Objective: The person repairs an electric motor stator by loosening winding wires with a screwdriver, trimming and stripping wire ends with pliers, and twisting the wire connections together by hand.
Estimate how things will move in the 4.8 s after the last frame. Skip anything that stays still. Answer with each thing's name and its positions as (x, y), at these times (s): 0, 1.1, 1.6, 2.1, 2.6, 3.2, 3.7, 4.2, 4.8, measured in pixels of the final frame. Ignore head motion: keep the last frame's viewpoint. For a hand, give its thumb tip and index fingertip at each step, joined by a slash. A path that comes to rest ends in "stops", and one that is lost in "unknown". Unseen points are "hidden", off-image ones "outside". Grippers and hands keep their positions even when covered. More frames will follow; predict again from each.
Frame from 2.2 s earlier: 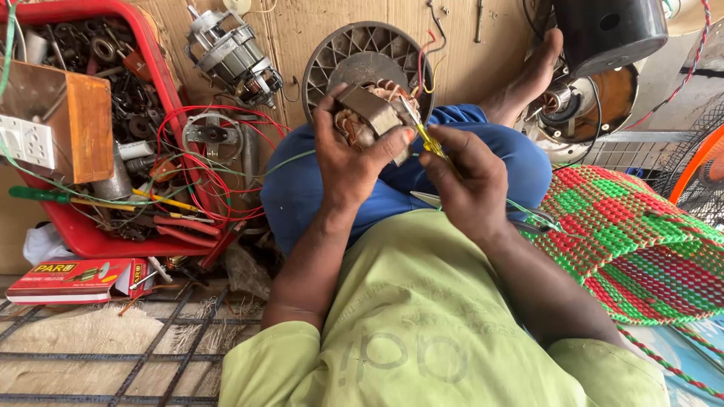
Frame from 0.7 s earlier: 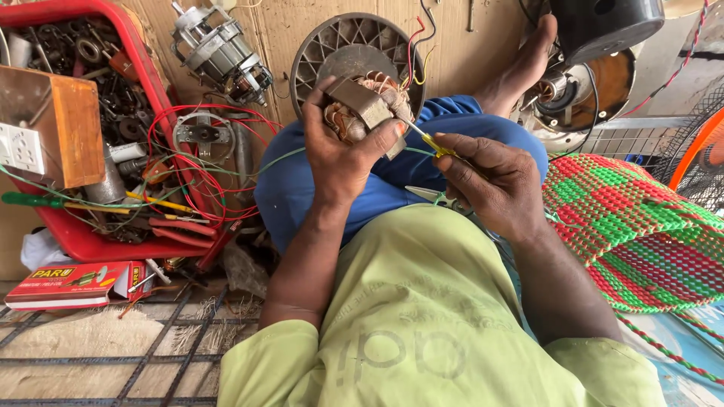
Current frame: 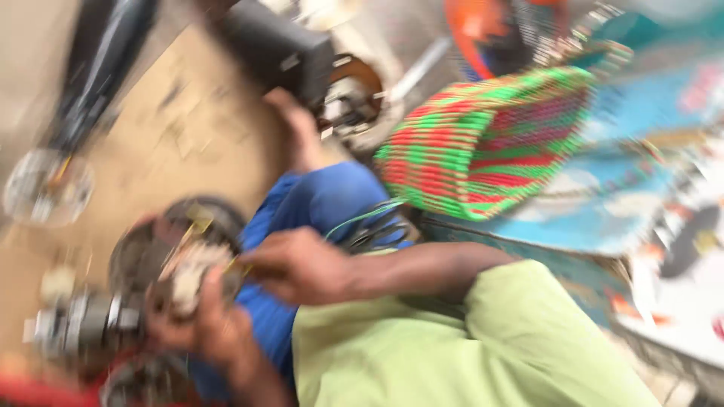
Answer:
copper-wound motor stator with lead wires: (195, 277) (176, 225) (153, 280) (154, 277) (156, 275) (159, 279) stops
yellow-handled screwdriver: (236, 266) (222, 225) (215, 263) (208, 258) (202, 260) (201, 255) (228, 135) (215, 248) (213, 249)
left hand: (211, 266)/(163, 270) (192, 225)/(178, 215) (170, 274)/(114, 281) (174, 274)/(115, 284) (174, 268)/(121, 280) (174, 273)/(124, 279) (171, 276)/(121, 278) (179, 274)/(119, 277) (187, 273)/(121, 279)
right hand: (256, 283)/(239, 264) (245, 235)/(233, 226) (217, 274)/(198, 259) (226, 264)/(209, 253) (216, 265)/(203, 256) (218, 262)/(202, 250) (234, 164)/(217, 154) (226, 252)/(208, 244) (224, 252)/(208, 243)

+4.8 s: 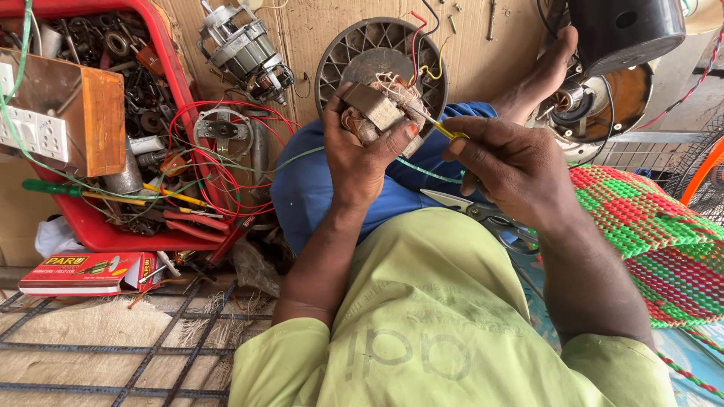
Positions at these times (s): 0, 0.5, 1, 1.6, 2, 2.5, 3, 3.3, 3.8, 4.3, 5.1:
copper-wound motor stator with lead wires: (381, 112) (382, 111) (381, 111) (381, 112) (380, 110) (367, 120) (368, 122) (368, 121) (370, 118) (363, 119) (359, 114)
yellow-handled screwdriver: (450, 135) (453, 119) (462, 136) (448, 132) (450, 123) (442, 143) (442, 139) (441, 139) (426, 138) (475, 130) (432, 142)
left hand: (405, 129)/(356, 80) (405, 126)/(355, 81) (402, 127)/(359, 77) (400, 129)/(354, 81) (396, 132)/(353, 81) (373, 129)/(353, 80) (374, 132)/(354, 82) (375, 132)/(355, 82) (376, 128)/(354, 80) (363, 125)/(352, 84) (359, 122)/(353, 81)
right hand: (458, 147)/(448, 125) (465, 138)/(466, 109) (473, 149)/(465, 127) (456, 142)/(449, 123) (451, 140)/(451, 115) (449, 160)/(445, 140) (446, 154)/(443, 136) (445, 157)/(441, 138) (434, 156)/(426, 131) (486, 162)/(486, 129) (439, 156)/(433, 136)

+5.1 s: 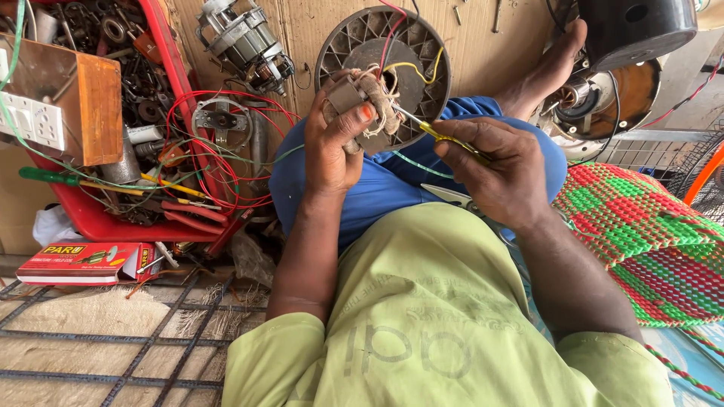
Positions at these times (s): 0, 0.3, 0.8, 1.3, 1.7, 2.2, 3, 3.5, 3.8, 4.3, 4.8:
yellow-handled screwdriver: (436, 135) (417, 131) (416, 137) (432, 115) (504, 109) (439, 140) (439, 139) (436, 143) (421, 142) (430, 115) (442, 84)
left hand: (361, 112)/(356, 70) (357, 106)/(353, 66) (350, 102)/(352, 69) (361, 99)/(359, 64) (356, 103)/(348, 65) (355, 102)/(356, 66) (355, 100)/(349, 62) (362, 102)/(351, 64) (357, 100)/(355, 65) (351, 97)/(355, 66) (355, 103)/(350, 68)
right hand: (442, 149)/(437, 128) (427, 145)/(416, 122) (424, 156)/(419, 125) (437, 137)/(442, 101) (512, 137)/(514, 103) (448, 154)/(439, 134) (452, 153)/(443, 132) (437, 160)/(434, 133) (435, 149)/(420, 131) (672, 117)/(703, 105) (409, 107)/(441, 86)

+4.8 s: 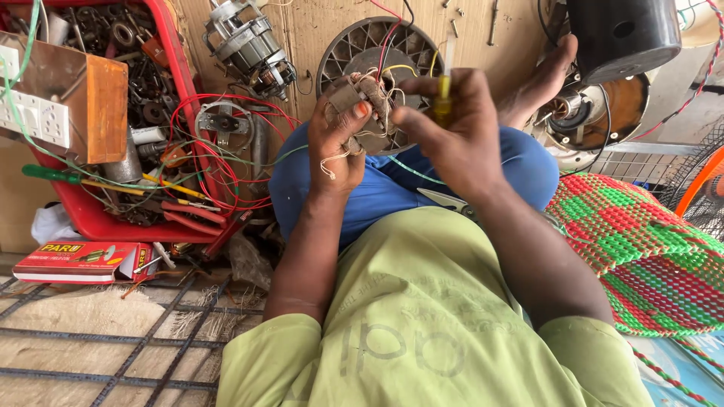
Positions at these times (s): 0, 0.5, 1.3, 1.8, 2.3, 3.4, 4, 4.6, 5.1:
copper-wound motor stator with lead wires: (361, 106) (365, 107) (410, 104) (391, 86) (393, 85) (384, 77) (385, 79) (391, 81) (381, 81)
yellow-handled screwdriver: (443, 93) (450, 334) (480, 72) (442, 50) (445, 42) (407, 88) (428, 68) (362, 7) (473, 9)
left hand: (360, 107)/(355, 74) (328, 92)/(360, 70) (330, 92)/(368, 98) (371, 108)/(348, 86) (347, 143)/(343, 129) (365, 105)/(370, 108) (346, 104)/(347, 87) (341, 55)/(327, 25) (340, 115)/(317, 88)
right hand: (411, 113)/(443, 94) (439, 359)/(415, 343) (442, 101)/(431, 62) (408, 83)/(416, 48) (414, 79)/(421, 41) (374, 114)/(375, 89) (394, 82)/(386, 69) (345, 35)/(331, 9) (433, 6)/(431, 12)

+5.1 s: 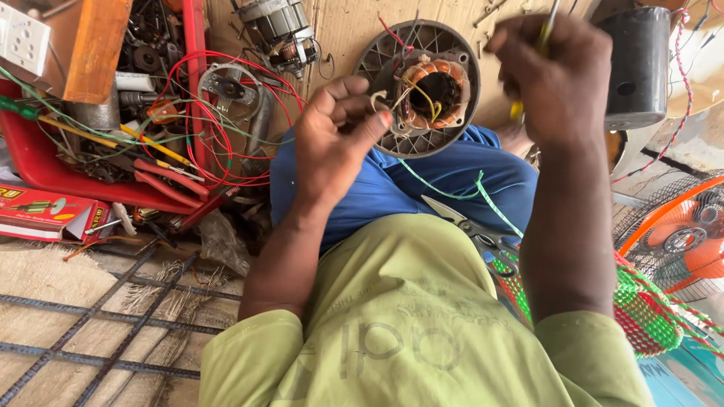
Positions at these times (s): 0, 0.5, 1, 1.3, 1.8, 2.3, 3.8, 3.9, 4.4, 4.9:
copper-wound motor stator with lead wires: (432, 93) (432, 93) (432, 93) (432, 93) (432, 93) (428, 98) (425, 114) (410, 129) (425, 174) (425, 158)
yellow-handled screwdriver: (539, 51) (465, 130) (532, 82) (530, 99) (492, 85) (433, 18) (442, 69) (435, 83) (436, 153) (431, 133)
left hand: (385, 118)/(364, 86) (428, 147)/(410, 120) (397, 85)/(392, 61) (394, 74)/(391, 65) (389, 73)/(389, 60) (384, 83)/(383, 69) (396, 98)/(398, 70) (394, 107)/(399, 76) (406, 147)/(414, 131) (417, 143)/(425, 129)
right hand: (502, 38)/(497, 43) (426, 127)/(423, 129) (485, 82)/(494, 74) (473, 95)/(481, 79) (452, 83)/(454, 78) (398, 47)/(401, 36) (408, 80)/(421, 63) (413, 100)/(424, 91) (418, 165)/(422, 148) (416, 143)/(419, 134)

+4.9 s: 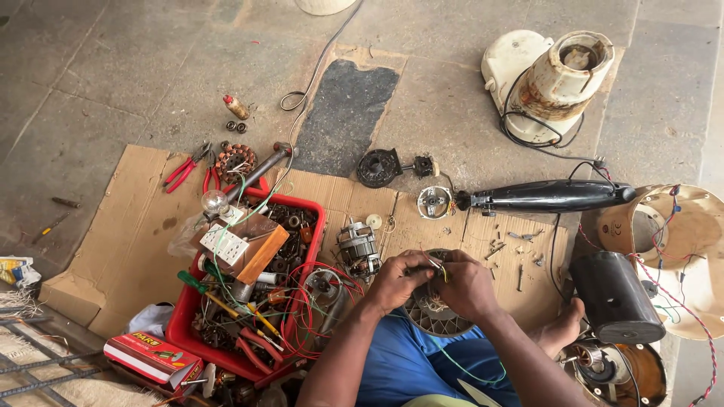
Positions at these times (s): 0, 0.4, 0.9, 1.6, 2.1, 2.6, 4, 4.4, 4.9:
copper-wound motor stator with lead wires: (440, 287) (437, 281) (442, 236) (438, 246) (452, 263) (459, 270) (448, 241) stops
yellow-handled screwdriver: (443, 272) (448, 262) (455, 213) (451, 225) (507, 278) (495, 285) (500, 268) (502, 275) (504, 290)
left hand: (434, 276)/(439, 268) (425, 269)/(425, 262) (418, 230)/(419, 223) (405, 258)/(403, 249) (375, 285)/(369, 269) (413, 274)/(413, 261) (449, 285)/(443, 277) (438, 278)/(441, 275) (436, 281)/(445, 278)
right hand: (434, 278)/(436, 273) (435, 265)/(434, 254) (437, 226)/(434, 216) (433, 235)/(428, 226) (485, 260)/(492, 262) (465, 274)/(476, 277) (468, 264)/(473, 260) (476, 269)/(478, 271) (479, 279)/(478, 277)

